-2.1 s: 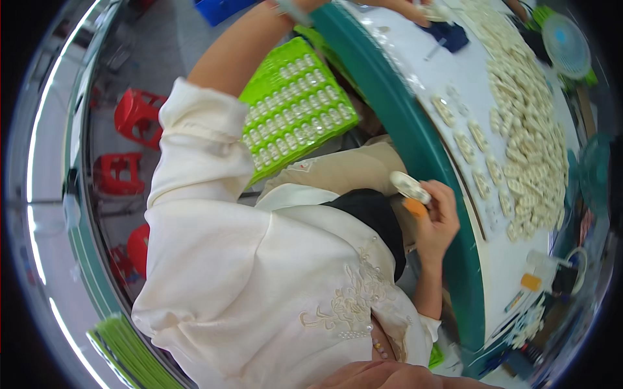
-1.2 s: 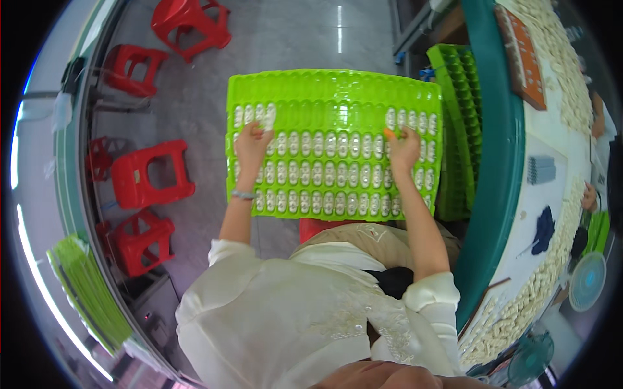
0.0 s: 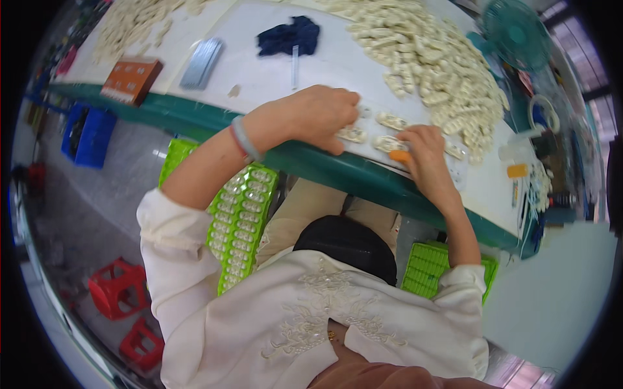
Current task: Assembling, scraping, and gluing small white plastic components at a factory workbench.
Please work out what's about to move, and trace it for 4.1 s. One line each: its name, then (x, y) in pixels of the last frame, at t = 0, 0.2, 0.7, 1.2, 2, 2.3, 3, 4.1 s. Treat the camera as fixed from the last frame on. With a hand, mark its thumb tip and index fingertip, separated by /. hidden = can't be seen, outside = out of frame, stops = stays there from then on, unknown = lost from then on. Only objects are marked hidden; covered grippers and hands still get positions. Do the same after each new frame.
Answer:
white oval plastic component: (350, 134) (354, 130) (202, 233) (186, 262) hidden hidden hidden hidden
white oval plastic component: (389, 145) (428, 152) (210, 208) (183, 203) stops
white oval plastic component: (392, 122) (392, 122) (392, 122) (392, 122) (392, 122) (389, 122) (339, 93) (249, 133)
white oval plastic component: (422, 159) (422, 159) (422, 159) (422, 159) (422, 159) (419, 159) (406, 158) (426, 159)
left hand: (335, 144)/(344, 125) (341, 139)/(340, 120) (204, 240)/(199, 235) (189, 263)/(185, 268) (322, 113)/(323, 110) (383, 122)/(378, 103) (341, 112)/(333, 89) (253, 144)/(242, 126)
right hand: (414, 154)/(403, 135) (439, 165)/(443, 143) (213, 209)/(215, 198) (197, 215)/(205, 201) (438, 178)/(450, 157) (431, 172)/(427, 154) (418, 172)/(423, 153) (441, 173)/(440, 156)

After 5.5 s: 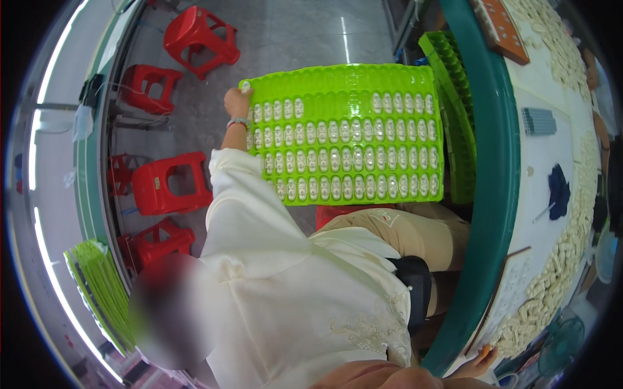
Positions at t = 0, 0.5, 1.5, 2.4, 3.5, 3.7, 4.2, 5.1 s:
black craft knife: outside outside outside outside (451, 341) (465, 330) (468, 325) (467, 321)
left hand: (252, 90)/(241, 93) (259, 46)/(250, 46) (483, 324)/(495, 329) (487, 318)/(494, 324) (484, 321)/(495, 325) (485, 321)/(495, 326) stops
right hand: (488, 351)/(497, 346) (483, 340)/(493, 337) (467, 342)/(480, 347) (454, 376)/(456, 382) (456, 343)/(455, 338) (462, 338)/(464, 332) (462, 335)/(466, 328) (462, 329)/(467, 323)

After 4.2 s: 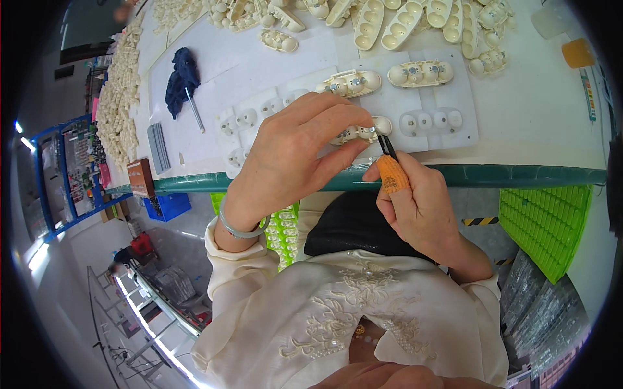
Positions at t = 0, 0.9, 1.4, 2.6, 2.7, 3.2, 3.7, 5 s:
left hand: (353, 146)/(364, 120) (359, 145)/(369, 120) (359, 146)/(370, 122) (361, 146)/(380, 124) (361, 145)/(376, 125) (361, 145)/(380, 120) (360, 146)/(380, 125) unknown
right hand: (391, 185)/(375, 180) (382, 181)/(371, 174) (386, 179)/(370, 174) (385, 178)/(372, 173) (384, 179)/(374, 172) (392, 179)/(373, 174) (389, 176)/(372, 174) (396, 202)/(395, 163)

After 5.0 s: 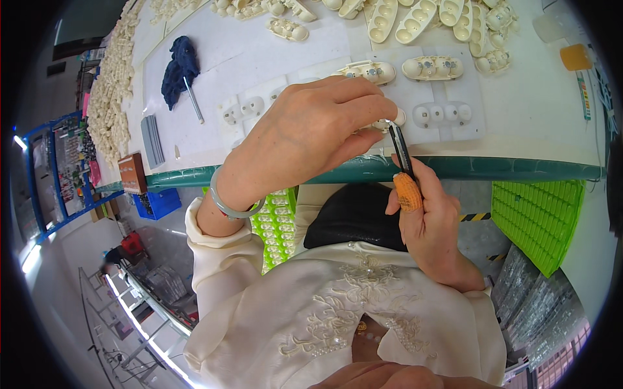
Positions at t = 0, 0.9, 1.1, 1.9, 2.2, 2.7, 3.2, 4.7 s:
black craft knife: (403, 156) (405, 159) (404, 159) (404, 154) (397, 151) (403, 151) (405, 156) (181, 56)
right hand: (402, 195)/(402, 156) (398, 185)/(407, 148) (397, 181)/(404, 147) (409, 175)/(418, 141) (405, 173)/(414, 142) (424, 177)/(418, 146) (419, 178)/(418, 149) (248, 32)/(212, 33)

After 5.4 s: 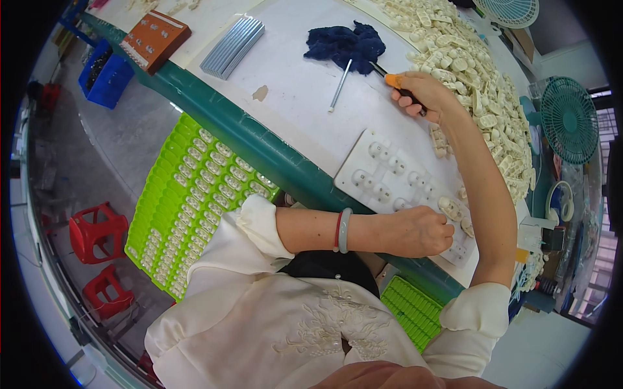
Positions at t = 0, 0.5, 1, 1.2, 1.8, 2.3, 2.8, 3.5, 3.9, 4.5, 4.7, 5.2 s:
black craft knife: (401, 89) (402, 100) (395, 91) (394, 90) (496, 194) (503, 298) (520, 287) (520, 287) hidden hidden hidden hidden
white oval plastic component: hidden hidden hidden hidden hidden (435, 229) (436, 230) (438, 232) (457, 232) (153, 250) (164, 242) (165, 224)
white oval plastic component: (468, 226) (468, 226) (468, 226) (468, 226) (468, 226) (468, 226) (468, 226) (477, 227) (496, 276) (193, 207) (180, 183) (178, 186)
left hand: (431, 246)/(432, 241) (431, 243)/(433, 239) (432, 240)/(432, 237) (431, 239)/(435, 236) (430, 242)/(435, 238) (423, 233)/(433, 230) (419, 235)/(435, 230) (424, 237)/(459, 219) (434, 229)/(463, 206) (157, 257)/(145, 253) (167, 251)/(155, 249) (171, 225)/(151, 228)
right hand: (394, 83)/(386, 83) (397, 95)/(388, 81) (399, 102)/(387, 74) (402, 100)/(384, 71) (486, 206)/(469, 155) (495, 299)/(499, 296) (484, 269)/(499, 260) (470, 233)/(489, 214) (485, 279)/(507, 275) (206, 209)/(200, 194) (190, 189)/(187, 176) (198, 192)/(199, 180)

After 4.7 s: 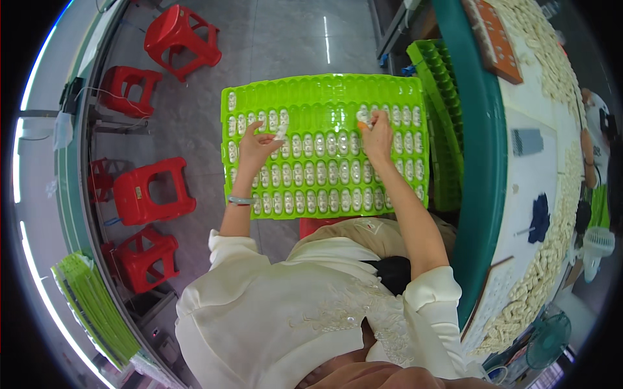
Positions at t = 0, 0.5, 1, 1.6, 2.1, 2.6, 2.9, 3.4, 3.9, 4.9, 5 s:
white oval plastic component: (281, 131) (295, 117) hidden hidden hidden hidden hidden hidden hidden hidden hidden
white oval plastic component: (490, 322) (490, 322) (490, 322) (484, 323) (512, 325) (308, 91) (303, 107) (283, 102) hidden hidden hidden
white oval plastic shell: hidden hidden hidden hidden hidden hidden hidden hidden (517, 327) (510, 296) (508, 298)
left hand: (280, 142)/(261, 124) (298, 125)/(277, 104) (448, 144)/(443, 140) (479, 316)/(486, 312) (501, 320)/(516, 321) (312, 100)/(294, 77) (304, 113)/(284, 95) (288, 102)/(271, 90) (526, 266)/(531, 252) (497, 277)/(513, 277) (498, 276)/(513, 276)
right hand: (359, 127)/(370, 118) (367, 140)/(377, 133) (461, 303)/(469, 301) (450, 347)/(455, 346) (486, 337)/(499, 332) (500, 313)/(507, 307) (507, 322)/(514, 316) (520, 324)/(525, 320) (521, 321)/(527, 318) (513, 287)/(516, 288) (511, 290)/(514, 291)

